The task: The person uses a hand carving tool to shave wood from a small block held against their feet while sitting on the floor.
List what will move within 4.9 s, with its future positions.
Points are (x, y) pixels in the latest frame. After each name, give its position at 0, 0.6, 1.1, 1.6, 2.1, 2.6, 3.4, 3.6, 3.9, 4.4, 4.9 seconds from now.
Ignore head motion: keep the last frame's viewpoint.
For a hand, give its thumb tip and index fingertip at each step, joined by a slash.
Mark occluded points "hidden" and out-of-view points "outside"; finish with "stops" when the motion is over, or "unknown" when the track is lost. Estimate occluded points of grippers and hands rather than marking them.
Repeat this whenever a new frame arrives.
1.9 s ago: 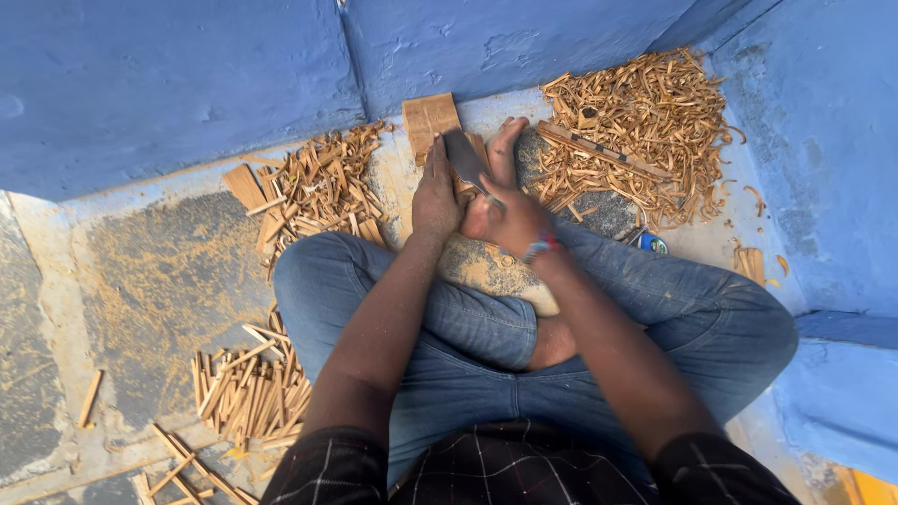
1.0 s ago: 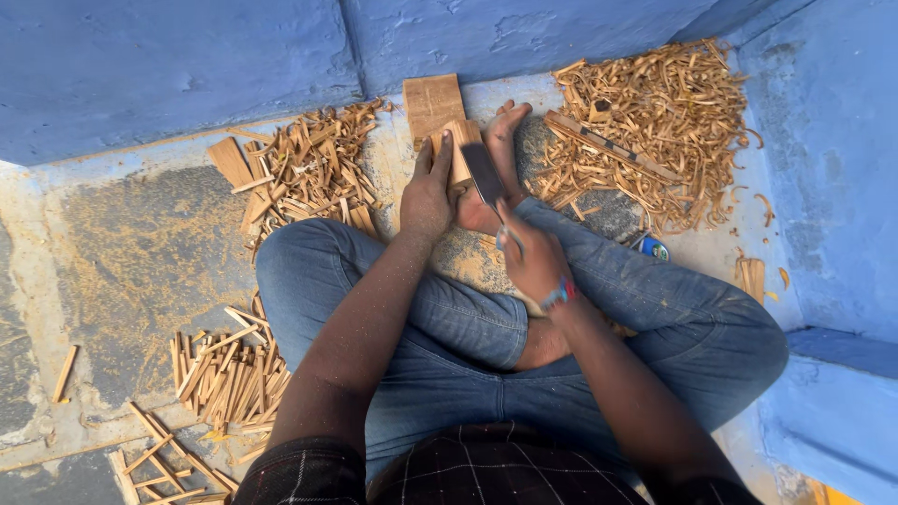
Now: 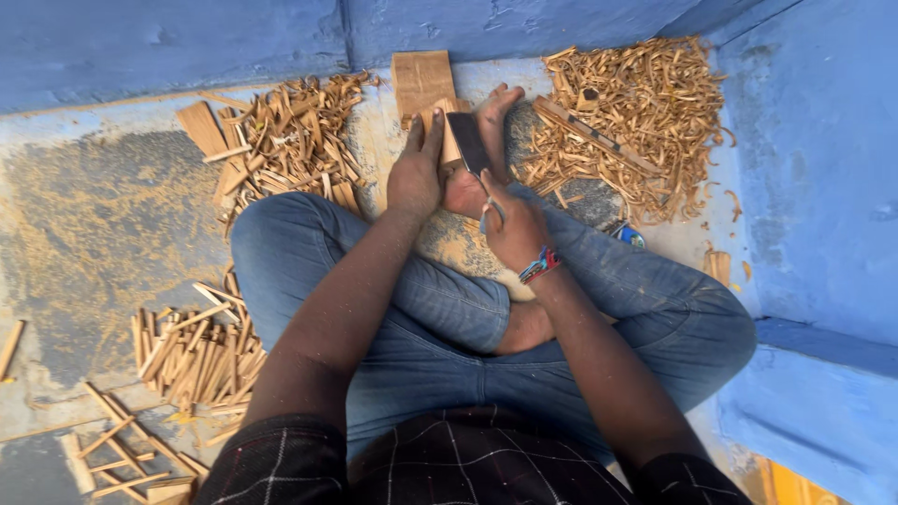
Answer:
wide flat dark chisel with grey handle: (474, 159) (469, 154) (472, 156) (470, 169) (467, 145) (471, 154) (472, 140) (471, 163) (474, 166) (475, 166) (524, 158)
small carved wooden block: (442, 130) (442, 140) (445, 129) (439, 138) (440, 132) (446, 127) (446, 128) (439, 125) (444, 125) (440, 115) (422, 136)
left hand: (447, 170)/(437, 110) (445, 172)/(435, 117) (440, 170)/(430, 112) (436, 168)/(430, 111) (442, 170)/(433, 111) (444, 167)/(435, 107) (436, 169)/(424, 111) (435, 163)/(417, 116) (437, 160)/(419, 114) (444, 147)/(416, 99) (440, 170)/(418, 108)
right hand: (488, 211)/(484, 174) (480, 195)/(478, 160) (486, 210)/(482, 176) (479, 193)/(473, 157) (473, 187)/(473, 151) (484, 205)/(482, 170) (475, 180)/(474, 143) (480, 214)/(478, 175) (482, 219)/(483, 174) (491, 217)/(487, 177) (529, 209)/(536, 172)

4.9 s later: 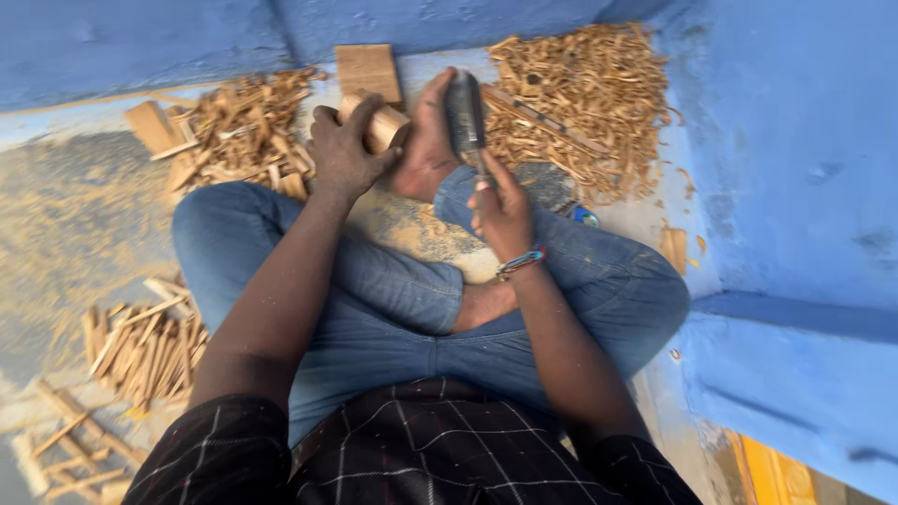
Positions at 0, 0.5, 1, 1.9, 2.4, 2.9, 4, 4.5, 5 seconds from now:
wide flat dark chisel with grey handle: (471, 136) (476, 147) (474, 152) (470, 148) (459, 154) (458, 153) (443, 142) (449, 143) (420, 157)
small carved wooden block: (376, 123) (376, 146) (357, 165) (366, 135) (377, 127) (384, 109) (377, 123) (385, 120) (385, 111)
left hand: (397, 156)/(370, 97) (341, 115)/(358, 143) (362, 118)/(361, 112) (347, 116)/(315, 96) (375, 137)/(351, 98) (383, 128)/(355, 100) (393, 156)/(352, 113) (385, 148)/(366, 133) (387, 153)/(366, 129)
right hand: (480, 185)/(485, 149) (476, 184)/(479, 157) (472, 189)/(477, 161) (467, 188)/(469, 161) (462, 195)/(463, 169) (459, 197)/(461, 172) (447, 198)/(453, 161) (451, 197)/(458, 166) (434, 208)/(436, 168)

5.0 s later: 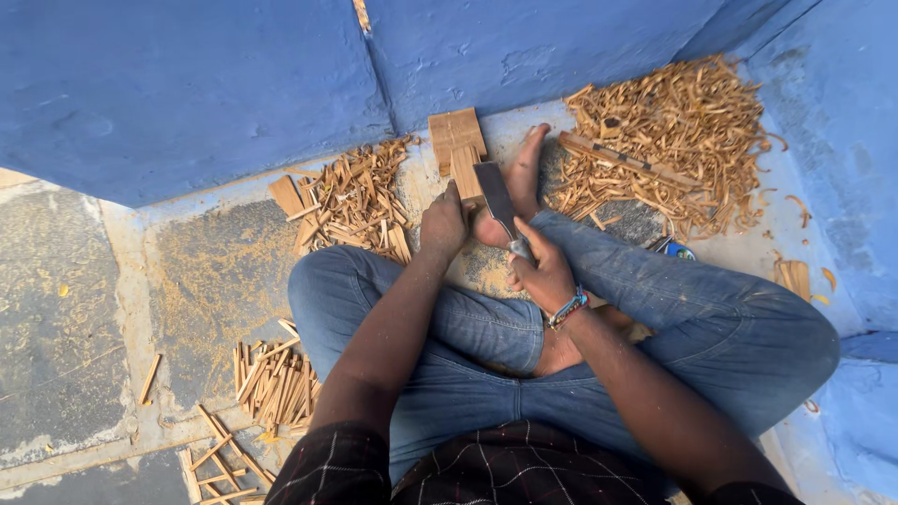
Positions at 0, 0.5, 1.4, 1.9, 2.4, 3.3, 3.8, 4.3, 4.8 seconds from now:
wide flat dark chisel with grey handle: (500, 210) (500, 230) (495, 219) (497, 227) (498, 220) (491, 182) (500, 228) (496, 181) (501, 228)
left hand: (470, 203)/(451, 181) (483, 210)/(468, 204) (503, 229)/(494, 197) (502, 228)/(494, 189) (503, 231)/(497, 194) (495, 197)/(491, 156) (498, 221)/(495, 186) (499, 182)/(493, 141) (501, 227)/(495, 190)
right hand: (512, 260)/(515, 220) (510, 276)/(511, 238) (513, 272)/(514, 237) (508, 259)/(509, 225) (511, 266)/(513, 236) (501, 227)/(504, 196) (509, 268)/(511, 229) (505, 231)/(504, 200) (513, 276)/(514, 240)

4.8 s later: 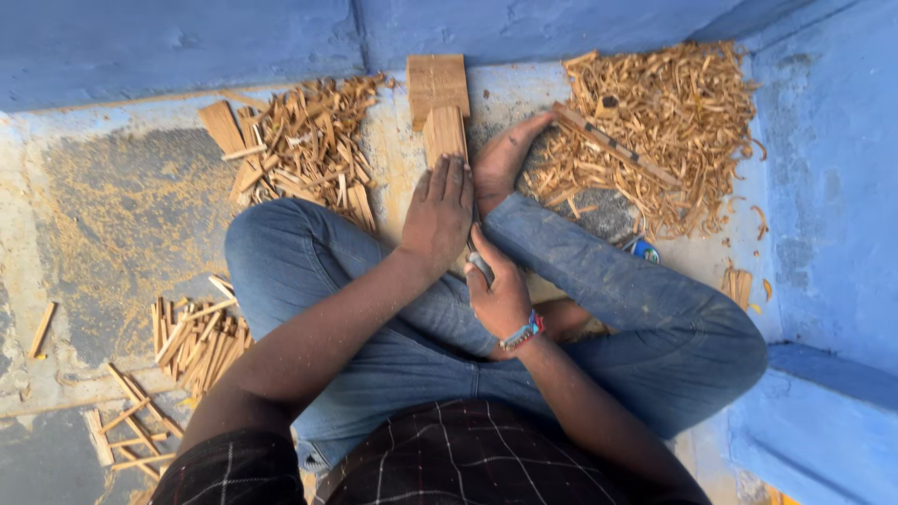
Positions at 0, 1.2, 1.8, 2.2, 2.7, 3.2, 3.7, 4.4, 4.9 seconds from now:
wide flat dark chisel with grey handle: (463, 210) (463, 196) (459, 206) (457, 194) (458, 155) (450, 187) (437, 122) (446, 160) (447, 192)
left hand: (463, 207)/(461, 165) (464, 189)/(463, 144) (455, 198)/(452, 156) (459, 194)/(459, 149) (459, 155)/(461, 107) (458, 182)/(454, 134) (445, 117)/(441, 69) (458, 160)/(450, 102) (453, 191)/(443, 139)
right hand: (471, 268)/(476, 227) (469, 251)/(473, 214) (465, 263)/(469, 221) (462, 253)/(466, 214) (457, 205)/(465, 170) (457, 234)/(462, 198) (442, 170)/(449, 136) (448, 210)/(454, 173) (449, 244)/(455, 206)

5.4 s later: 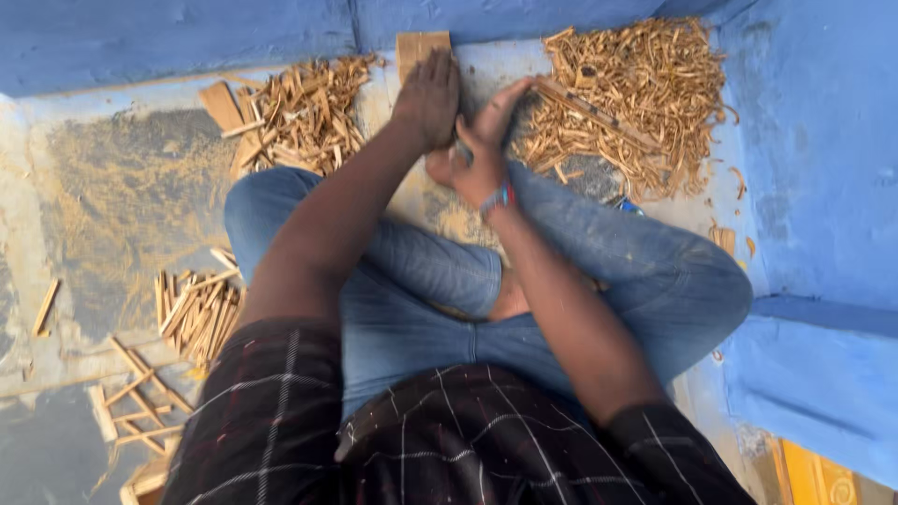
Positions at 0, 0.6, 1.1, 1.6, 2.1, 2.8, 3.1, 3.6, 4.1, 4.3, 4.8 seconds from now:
wide flat dark chisel with grey handle: (450, 104) (453, 159) (472, 178) (451, 191) (449, 200) (451, 198) (453, 195) (457, 200) (456, 200) (459, 194) (453, 204)
left hand: (457, 123)/(452, 68) (449, 159)/(446, 120) (444, 188)/(444, 136) (451, 175)/(455, 181) (447, 178)/(450, 185) (446, 174)/(456, 179) (446, 171)/(449, 185) (453, 178)/(465, 199) (450, 177)/(458, 204) (453, 174)/(456, 199) (444, 177)/(458, 202)
right hand: (455, 155)/(463, 125) (460, 200)/(465, 167) (471, 221)/(475, 186) (454, 246)/(462, 207) (451, 248)/(456, 209) (456, 247)/(461, 209) (466, 238)/(464, 199) (454, 259)/(465, 222) (455, 254)/(467, 214) (461, 245)/(470, 200) (459, 253)/(469, 222)

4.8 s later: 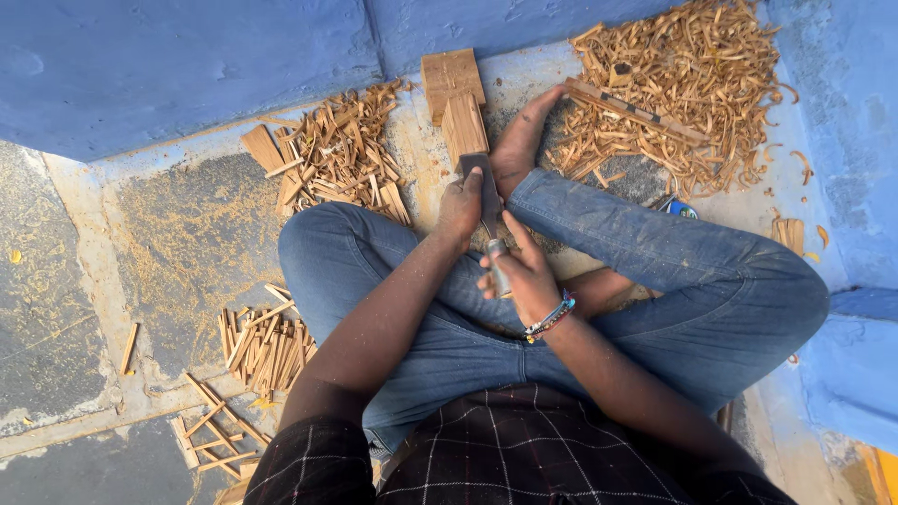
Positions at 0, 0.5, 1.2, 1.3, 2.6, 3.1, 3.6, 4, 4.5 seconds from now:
wide flat dark chisel with grey handle: (485, 199) (485, 193) (487, 190) (485, 188) (489, 183) (492, 184) (488, 180) (491, 179) (496, 171)
left hand: (474, 168)/(493, 192) (475, 166)/(487, 191) (476, 159)/(488, 163) (476, 161)/(490, 169) (481, 161)/(495, 182) (489, 165)/(499, 186) (485, 161)/(500, 184) (487, 163)/(504, 186) (493, 148)/(508, 168)
right hand: (494, 257)/(504, 218) (494, 245)/(495, 216) (493, 228)/(488, 202) (490, 226)/(485, 199) (493, 231)/(489, 202) (499, 235)/(494, 204) (497, 226)/(494, 193) (498, 232)/(491, 202) (501, 214)/(496, 182)

